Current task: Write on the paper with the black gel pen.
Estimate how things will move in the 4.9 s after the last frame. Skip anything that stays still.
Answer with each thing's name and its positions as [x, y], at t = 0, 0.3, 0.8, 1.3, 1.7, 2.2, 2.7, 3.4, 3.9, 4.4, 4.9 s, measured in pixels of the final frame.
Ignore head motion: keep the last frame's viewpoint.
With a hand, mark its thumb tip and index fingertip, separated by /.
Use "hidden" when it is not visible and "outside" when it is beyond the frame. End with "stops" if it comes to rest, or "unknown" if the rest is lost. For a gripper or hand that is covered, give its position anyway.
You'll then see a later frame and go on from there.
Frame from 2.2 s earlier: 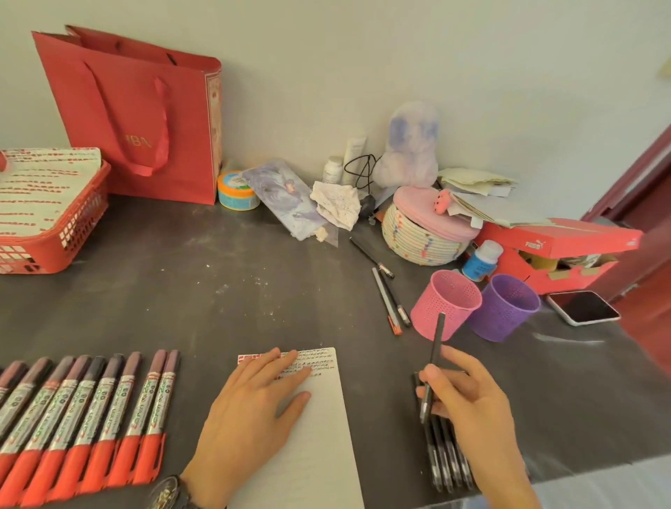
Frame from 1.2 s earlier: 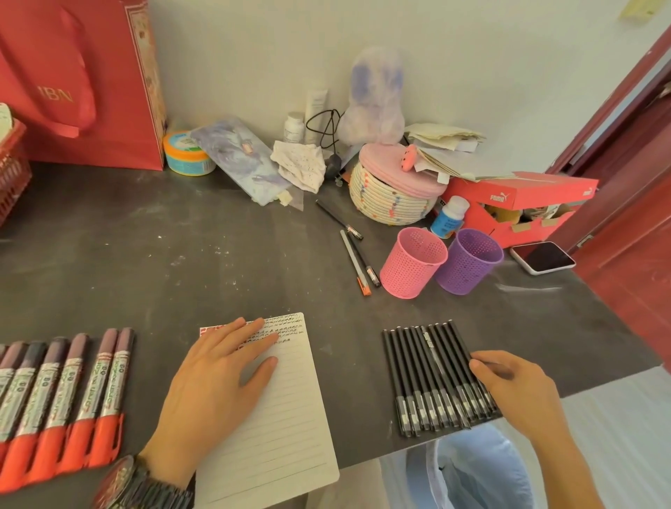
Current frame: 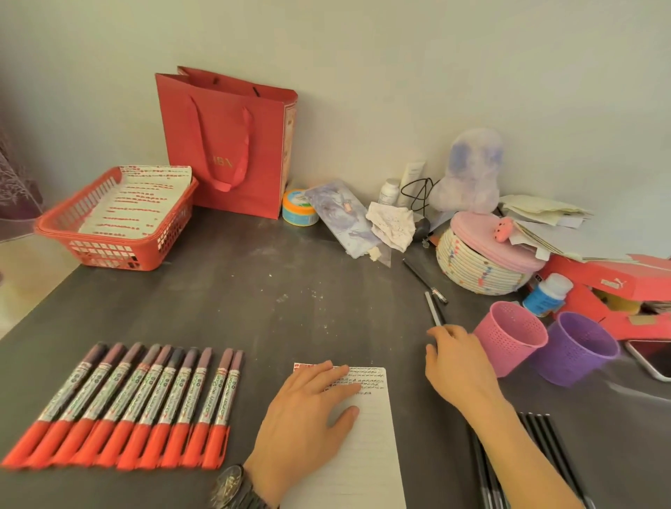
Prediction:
grey pen with red-tipped cap: [436, 319] [432, 324] [415, 342] [417, 406] [409, 419] [396, 419] [436, 436] [433, 381] [424, 384] stops
left hand: [353, 409]/[356, 391] [352, 407]/[356, 390] [353, 406]/[357, 385] [333, 393]/[354, 384] [368, 408]/[349, 413] [370, 419]/[328, 442] [366, 430]/[333, 435] [360, 413]/[344, 383] [361, 416]/[345, 386] [362, 418]/[343, 393] [362, 417]/[342, 391]
right hand: [430, 345]/[430, 329] [426, 336]/[440, 327] [415, 341]/[410, 336] [404, 400]/[413, 400] [386, 414]/[393, 412] [382, 415]/[383, 417] [429, 424]/[415, 429] [392, 355]/[402, 390] [387, 366]/[393, 392] stops

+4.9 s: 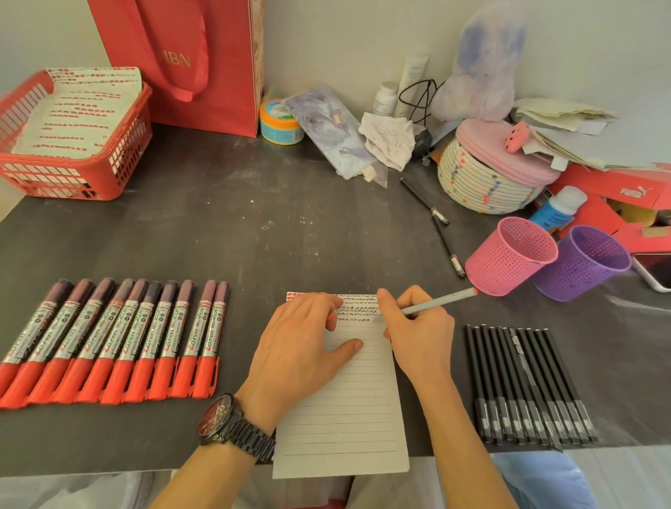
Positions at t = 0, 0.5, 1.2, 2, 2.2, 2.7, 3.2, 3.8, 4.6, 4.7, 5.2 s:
grey pen with red-tipped cap: [426, 305] [429, 358] [410, 366] [440, 331] [433, 330] [431, 331] [408, 323] [409, 326] [650, 355] [667, 373] outside
left hand: [360, 341]/[338, 318] [349, 333]/[334, 324] [341, 309]/[343, 308] [354, 326]/[356, 297] [344, 321]/[349, 295] [352, 330]/[353, 312] [353, 331]/[360, 314] [356, 338]/[365, 319] [346, 336]/[347, 313] [346, 335]/[345, 314] [441, 345]/[439, 320]
right hand: [384, 290]/[393, 317] [375, 341]/[389, 366] [356, 352]/[365, 353] [409, 312]/[404, 319] [401, 314]/[403, 322] [394, 316]/[396, 323] [411, 310]/[400, 317] [373, 322]/[375, 320] [624, 366]/[637, 338] [651, 383]/outside outside

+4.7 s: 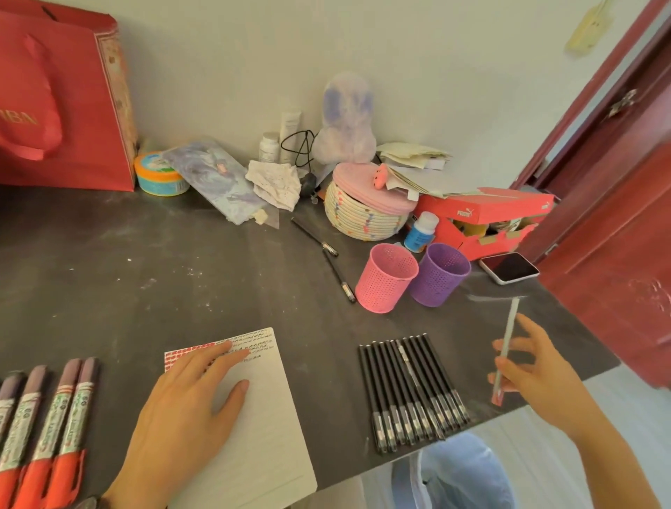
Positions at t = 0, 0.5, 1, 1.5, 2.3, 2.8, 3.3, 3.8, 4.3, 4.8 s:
grey pen with red-tipped cap: [505, 351] [530, 369] [577, 435] [487, 508] hidden hidden hidden hidden hidden hidden
black gel pen: [339, 276] [339, 276] [339, 276] [339, 276] [339, 276] [339, 276] [339, 276] [328, 266] [306, 316] [280, 366]
left hand: [240, 385]/[242, 361] [335, 372]/[331, 347] [527, 401]/[527, 376] [537, 413]/[548, 373] [527, 415]/[540, 375] [444, 351]/[451, 328] [235, 376]/[231, 342] [220, 376]/[216, 342] [221, 380]/[221, 343] [247, 402]/[244, 375]
right hand: [498, 362]/[508, 316] [526, 378]/[532, 381] [557, 443]/[541, 454] [482, 508]/outside [449, 508]/[445, 506] [497, 466]/[498, 454] [336, 319]/[331, 309] [309, 287]/[321, 278] [298, 315]/[296, 299] [263, 373]/[264, 362]

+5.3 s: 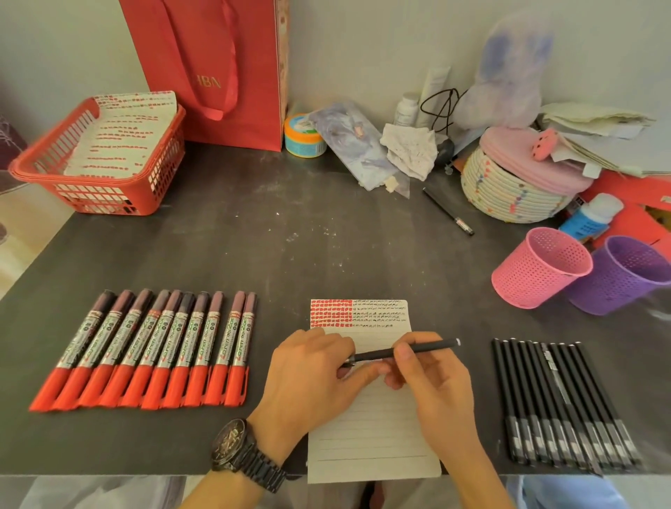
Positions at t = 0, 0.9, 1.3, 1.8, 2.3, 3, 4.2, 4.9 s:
black gel pen: [401, 352] [450, 308] [443, 309] [443, 309] [444, 309] [440, 341] [407, 337] [630, 372]
left hand: [386, 359]/[338, 370] [366, 350]/[345, 314] [367, 350]/[346, 306] [367, 351]/[344, 305] [369, 351]/[346, 303] [349, 327]/[355, 308] [367, 355]/[378, 331] [367, 356]/[355, 322]
right hand: [402, 344]/[396, 345] [416, 299]/[428, 318] [414, 302]/[425, 320] [413, 302]/[424, 319] [414, 302]/[426, 320] [418, 328]/[408, 325] [374, 336]/[375, 325] [616, 372]/[626, 371]

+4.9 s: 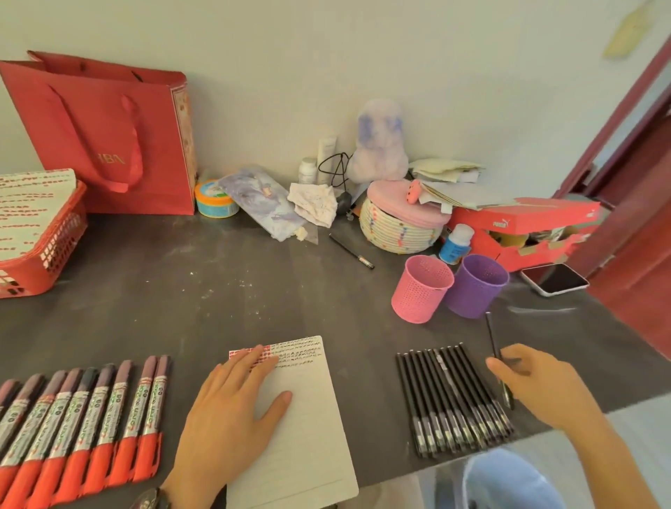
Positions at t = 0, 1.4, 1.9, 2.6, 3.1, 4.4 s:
black gel pen: [499, 360] hidden hidden [492, 383] stops
black gel pen: [351, 251] [335, 258] [304, 360] [350, 341] [351, 341] [361, 342]
left hand: [285, 394]/[275, 364] [282, 390]/[276, 351] [282, 377]/[278, 373] [293, 391]/[267, 349] [293, 393]/[268, 367] [281, 379]/[271, 365]
right hand: [486, 361]/[495, 359] [347, 281]/[351, 266] [283, 373]/[280, 367] [326, 323]/[326, 341] [326, 334]/[331, 358] [340, 321]/[338, 342]

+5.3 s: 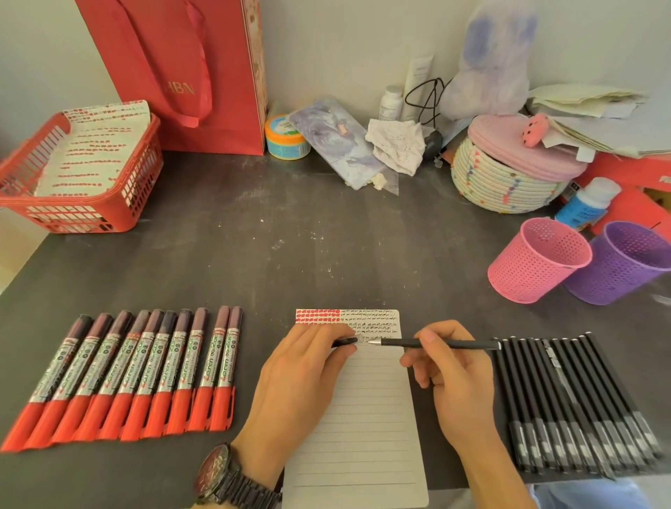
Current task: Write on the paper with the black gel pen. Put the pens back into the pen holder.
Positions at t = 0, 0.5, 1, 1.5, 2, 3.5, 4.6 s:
black gel pen: [433, 343] [400, 344] [435, 331] outside hidden hidden hidden
bunch of black gel pens: [535, 404] [535, 404] [535, 404] [535, 404] [518, 406] [629, 225] [638, 240]
bunch of black gel pens: [600, 401] [600, 401] [600, 401] [600, 401] [606, 408] outside [662, 247]
left hand: [348, 348]/[348, 334] [349, 357]/[357, 343] [352, 360]/[349, 342] [550, 390]/[480, 371] [564, 384]/[494, 345] [670, 157]/[658, 208] outside
right hand: [424, 333]/[416, 344] [378, 336]/[372, 331] [436, 304]/[417, 326] [638, 361]/outside [573, 371]/[620, 351] outside outside

